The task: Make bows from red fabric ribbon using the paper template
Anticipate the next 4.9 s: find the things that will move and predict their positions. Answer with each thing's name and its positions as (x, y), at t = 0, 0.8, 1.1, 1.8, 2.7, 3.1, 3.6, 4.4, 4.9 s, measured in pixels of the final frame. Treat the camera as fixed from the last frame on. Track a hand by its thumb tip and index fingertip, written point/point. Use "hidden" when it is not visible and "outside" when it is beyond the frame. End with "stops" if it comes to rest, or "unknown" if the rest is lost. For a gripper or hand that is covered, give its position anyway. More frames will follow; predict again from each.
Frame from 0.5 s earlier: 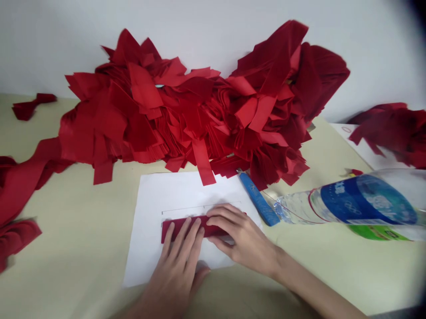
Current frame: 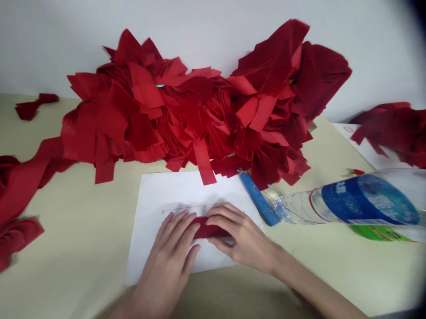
left hand: (197, 241)/(202, 224) (194, 233)/(205, 221) (196, 234)/(206, 224) (203, 247)/(208, 237) (197, 250)/(208, 236) (201, 255)/(210, 236) (198, 254)/(210, 235) (202, 224)/(208, 239) (197, 213)/(201, 224)
right hand: (212, 238)/(205, 227) (211, 236)/(205, 228) (212, 236)/(205, 229) (212, 235)/(205, 229) (248, 237)/(240, 232) (247, 234)/(241, 226) (247, 233)/(241, 227) (214, 229)/(209, 234) (216, 231)/(209, 232)

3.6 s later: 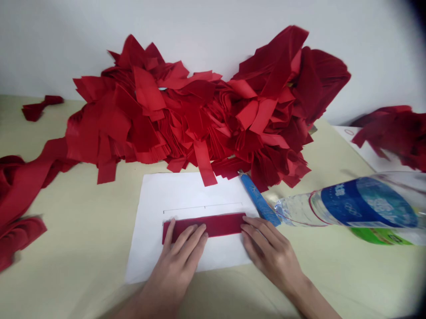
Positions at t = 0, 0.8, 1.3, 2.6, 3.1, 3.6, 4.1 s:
left hand: (198, 255)/(210, 236) (202, 225)/(208, 240) (196, 214)/(201, 225) (204, 216)/(206, 226) (186, 213)/(206, 217) (191, 210)/(208, 218) (192, 209)/(208, 219)
right hand: (246, 234)/(240, 228) (213, 230)/(209, 235) (216, 232)/(208, 233) (214, 220)/(212, 223) (215, 228)/(213, 224) (214, 236)/(210, 235) (215, 235)/(210, 236)

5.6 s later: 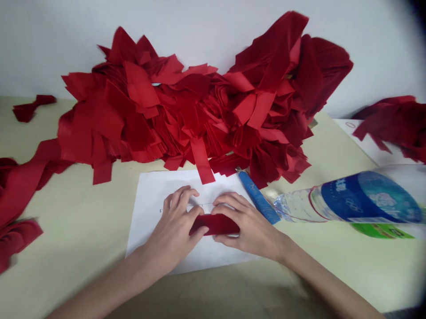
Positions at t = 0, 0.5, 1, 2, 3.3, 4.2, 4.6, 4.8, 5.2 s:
folded red ribbon strip: (204, 224) (205, 225) (202, 227) (201, 225) (204, 226) (205, 212) (206, 228) stops
left hand: (202, 222)/(203, 219) (198, 215)/(203, 217) (202, 214)/(200, 215) (196, 214)/(194, 219) (196, 218)/(199, 225) (210, 235)/(215, 228) (198, 234)/(202, 242) (197, 231)/(201, 239) (197, 218)/(197, 233)
right hand: (216, 237)/(211, 216) (212, 239)/(208, 229) (213, 234)/(207, 229) (248, 199)/(241, 198) (207, 220)/(201, 222) (234, 220)/(229, 201) (212, 241)/(208, 239) (211, 235)/(210, 237) (214, 221)/(210, 229)

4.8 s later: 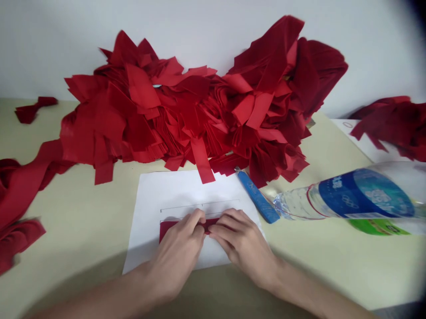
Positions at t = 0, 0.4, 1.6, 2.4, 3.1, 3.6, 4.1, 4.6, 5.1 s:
left hand: (198, 229)/(202, 238) (198, 216)/(198, 232) (197, 212)/(197, 225) (197, 229)/(198, 232) (197, 228)/(197, 231) (200, 218)/(198, 227) (203, 218)/(199, 225) (201, 216)/(192, 231) (201, 219)/(193, 231)
right hand: (212, 233)/(211, 236) (215, 220)/(210, 227) (214, 211)/(208, 209) (213, 226)/(209, 226) (211, 227)/(209, 224) (209, 221)/(210, 220) (208, 221)/(212, 219) (206, 223)/(208, 225) (210, 221)/(214, 227)

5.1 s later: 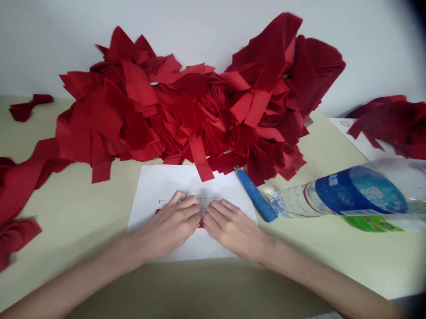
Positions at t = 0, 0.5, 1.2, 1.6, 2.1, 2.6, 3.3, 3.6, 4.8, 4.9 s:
folded red ribbon strip: (201, 222) (200, 225) (201, 221) (201, 221) (202, 222) (203, 219) (202, 215) (202, 215) (205, 214) (206, 215)
left hand: (198, 217)/(191, 229) (193, 230)/(194, 232) (198, 220)/(194, 229) (199, 221)/(196, 228) (195, 226)/(199, 233) (192, 226)/(198, 229) (200, 218)/(196, 229) (201, 218)/(197, 228) (203, 213)/(203, 224) (203, 214)/(201, 225)
right hand: (208, 219)/(211, 224) (207, 237)/(206, 234) (203, 230)/(205, 226) (207, 223)/(204, 222) (208, 219)/(207, 223) (211, 214)/(208, 217) (258, 194)/(251, 187) (242, 211)/(238, 210) (211, 219)/(207, 214) (210, 217)/(205, 216)

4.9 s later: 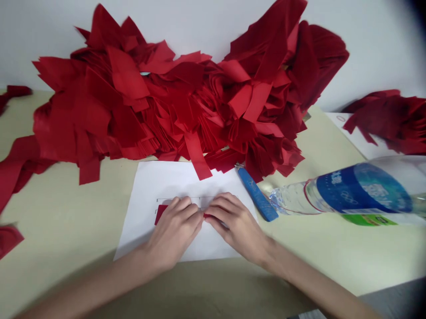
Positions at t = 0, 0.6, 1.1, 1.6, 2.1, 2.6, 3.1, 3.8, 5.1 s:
folded red ribbon strip: (203, 215) (201, 214) (201, 215) (201, 215) (201, 215) (202, 215) (202, 212) (187, 200) (184, 190)
left hand: (200, 214)/(199, 226) (198, 215)/(199, 218) (196, 213)/(197, 218) (196, 214)/(198, 218) (197, 213)/(198, 219) (199, 213)/(200, 223) (195, 213)/(200, 223) (183, 201)/(183, 206) (184, 186)/(187, 194)
right hand: (207, 217)/(202, 217) (207, 215)/(202, 217) (208, 215)/(203, 217) (206, 217)/(203, 219) (208, 216)/(204, 218) (205, 219)/(202, 218) (277, 195)/(258, 190) (255, 184)/(247, 184) (201, 191)/(199, 198)

